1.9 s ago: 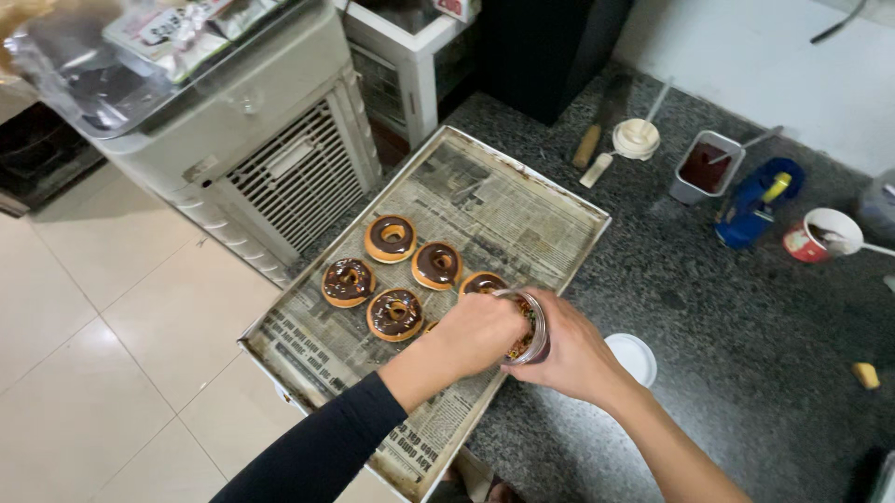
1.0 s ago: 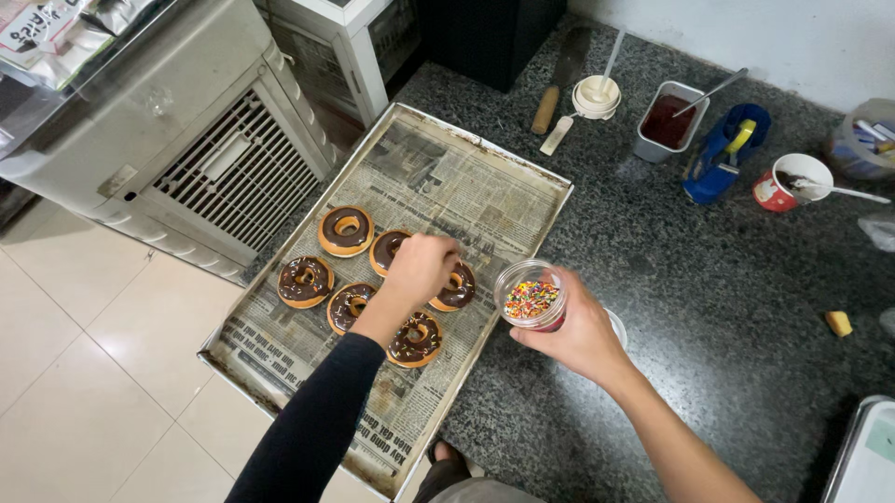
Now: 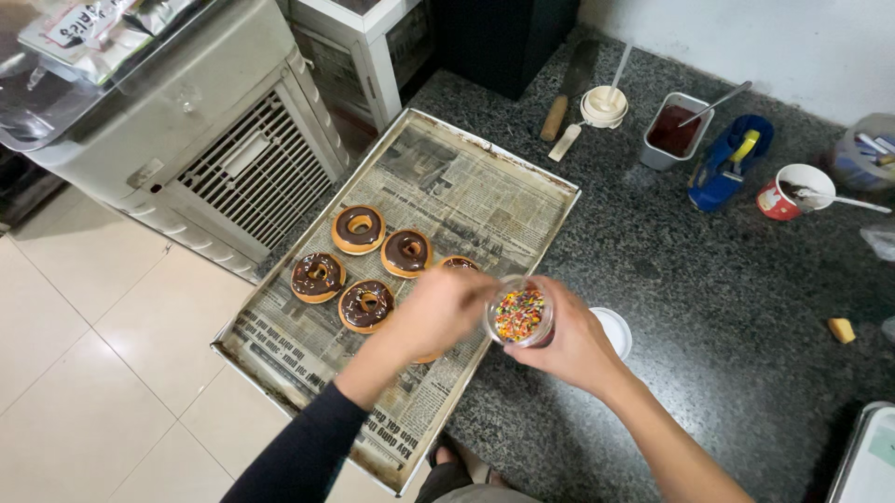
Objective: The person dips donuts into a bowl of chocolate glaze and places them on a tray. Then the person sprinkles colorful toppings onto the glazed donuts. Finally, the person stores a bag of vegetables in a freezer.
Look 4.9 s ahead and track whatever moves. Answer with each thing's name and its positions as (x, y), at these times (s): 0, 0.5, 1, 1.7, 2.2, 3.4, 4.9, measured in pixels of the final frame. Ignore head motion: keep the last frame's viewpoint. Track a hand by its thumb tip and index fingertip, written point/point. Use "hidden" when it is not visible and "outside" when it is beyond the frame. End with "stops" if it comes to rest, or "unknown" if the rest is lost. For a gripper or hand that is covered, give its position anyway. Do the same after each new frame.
clear jar of colorful sprinkles: (520, 314) (518, 332) (534, 310) (539, 303) (525, 290) (481, 257) (452, 287)
left hand: (482, 301)/(492, 285) (503, 345)/(501, 341) (457, 281)/(461, 268) (439, 263)/(447, 258) (456, 262)/(460, 252) (405, 226)/(409, 218) (441, 306)/(436, 306)
right hand: (510, 351)/(534, 279) (503, 374)/(519, 295) (518, 348)/(551, 280) (522, 340)/(556, 273) (510, 326)/(542, 257) (468, 292)/(494, 224) (440, 333)/(445, 258)

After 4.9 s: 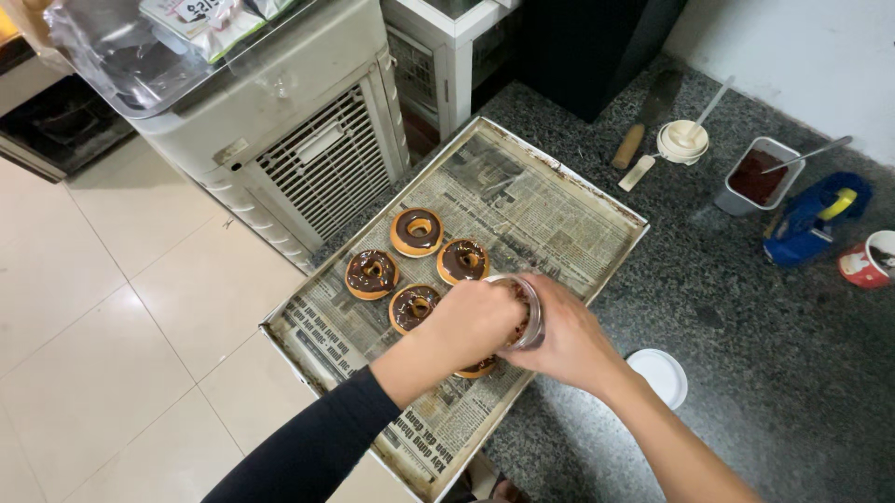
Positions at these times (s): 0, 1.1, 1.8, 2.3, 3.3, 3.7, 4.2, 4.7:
clear jar of colorful sprinkles: (522, 310) (543, 295) (542, 294) (506, 292) (490, 246) (501, 242) (493, 238) (476, 249)
left hand: (505, 327)/(501, 326) (449, 249)/(455, 242) (447, 254)/(450, 251) (481, 290)/(492, 274) (422, 206)/(428, 200) (411, 198)/(418, 193) (404, 198)/(411, 193) (441, 233)/(447, 223)
right hand: (503, 356)/(517, 279) (529, 332)/(566, 262) (527, 331)/(561, 263) (493, 330)/(519, 251) (475, 280)/(503, 216) (485, 276)/(520, 212) (477, 272)/(514, 206) (467, 285)/(489, 211)

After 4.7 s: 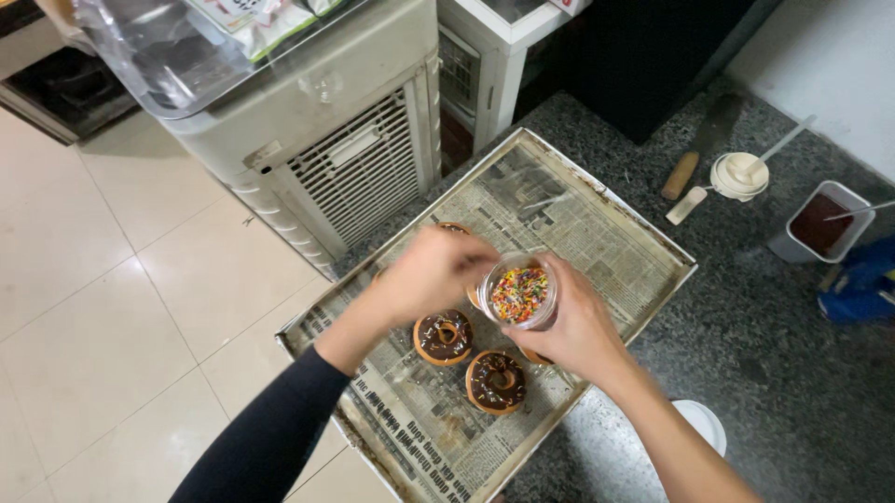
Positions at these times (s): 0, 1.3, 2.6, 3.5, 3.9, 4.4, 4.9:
clear jar of colorful sprinkles: (520, 292) (542, 292) (515, 306) (519, 301) (537, 289) (556, 302) (690, 453)
left hand: (486, 273)/(492, 262) (445, 244)/(452, 238) (485, 296)/(497, 282) (442, 243)/(443, 235) (428, 240)/(430, 237) (439, 226)/(446, 219) (710, 462)/(723, 454)
right hand: (507, 331)/(538, 252) (521, 330)/(562, 255) (504, 345)/(534, 260) (506, 343)/(535, 268) (519, 328)/(556, 255) (534, 342)/(575, 270) (635, 468)/(706, 401)

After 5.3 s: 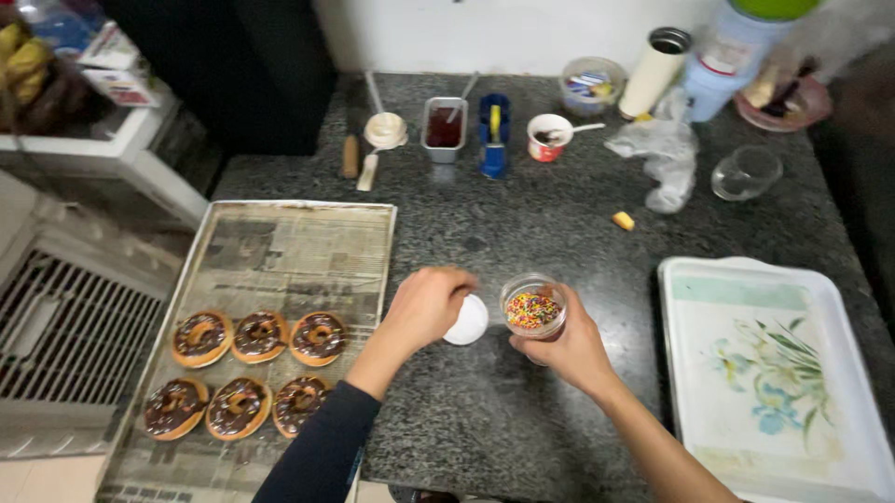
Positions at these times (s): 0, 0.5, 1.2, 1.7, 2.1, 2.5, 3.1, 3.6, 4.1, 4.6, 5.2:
clear jar of colorful sprinkles: (533, 309) (562, 315) (530, 343) (533, 352) (531, 347) (560, 319) (586, 286) (650, 203) (566, 4) (553, 42) (711, 60)
white round jar lid: (467, 319) (478, 298) (510, 331) (517, 339) (510, 319) (524, 316) (549, 293) (620, 201) outside (551, 25) (718, 34)
left hand: (465, 298)/(471, 285) (501, 320)/(480, 266) (540, 357)/(505, 295) (523, 378)/(538, 311) (532, 312)/(495, 293) (544, 329)/(513, 276) (564, 314)/(538, 261) (607, 254)/(624, 165) (564, 39)/outside (559, 55)/(542, 21) (783, 199)/(777, 194)
right hand: (516, 343)/(545, 289) (538, 351)/(570, 296) (507, 369)/(533, 313) (513, 373)/(543, 313) (513, 367)/(538, 312) (536, 356)/(544, 293) (557, 338)/(542, 271) (604, 270)/(592, 194) (651, 131)/(654, 118) (653, 138)/(648, 135) outside

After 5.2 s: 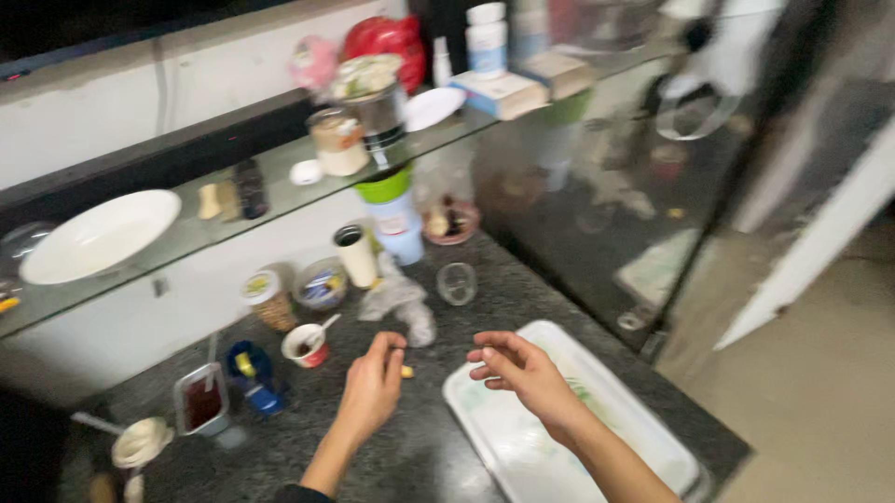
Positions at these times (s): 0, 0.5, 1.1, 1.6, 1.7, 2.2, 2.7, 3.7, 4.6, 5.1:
left hand: (401, 352)/(399, 346) (803, 327)/(794, 298) outside outside outside outside outside outside outside outside
right hand: (487, 350)/(476, 341) outside/(864, 369) outside outside outside outside outside outside outside outside

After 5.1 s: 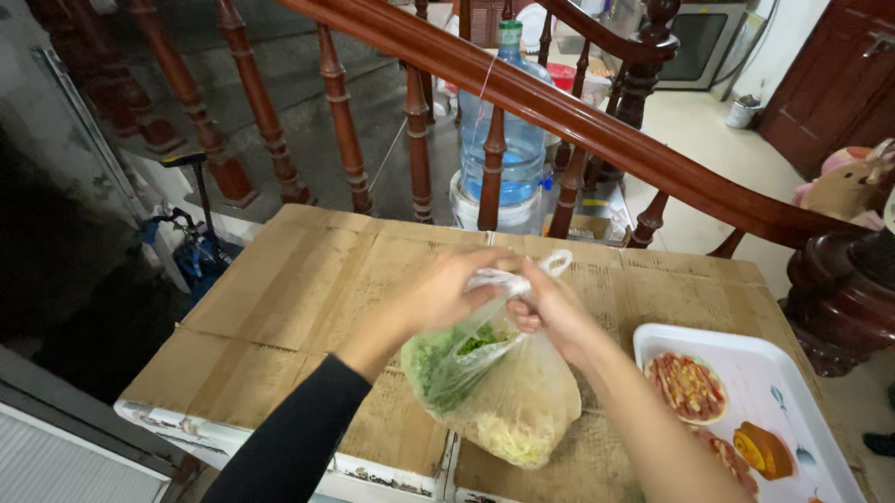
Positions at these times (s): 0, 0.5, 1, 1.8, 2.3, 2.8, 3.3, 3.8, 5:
clear plastic bag of vegetables: (492, 377) (500, 391) (565, 410) (525, 471) outside outside (255, 497) (260, 421) (381, 399)
cardboard-covered chest freezer lid: (301, 328) (301, 328) (301, 328) (301, 328) (301, 328) (392, 320) (368, 185) (353, 136) (450, 202)
left hand: (497, 285)/(510, 256) (508, 336)/(505, 304) (482, 351)/(462, 367) (419, 419)/(418, 393) outside outside (179, 474)/(198, 481) (214, 391)/(228, 403) (393, 395)/(382, 421)
right hand: (527, 262)/(506, 284) (487, 337)/(484, 279) (592, 339)/(593, 333) (511, 402)/(494, 388) (395, 440)/(386, 472) (396, 397)/(382, 421) (303, 186)/(288, 193) (313, 206)/(310, 199) (425, 402)/(441, 407)

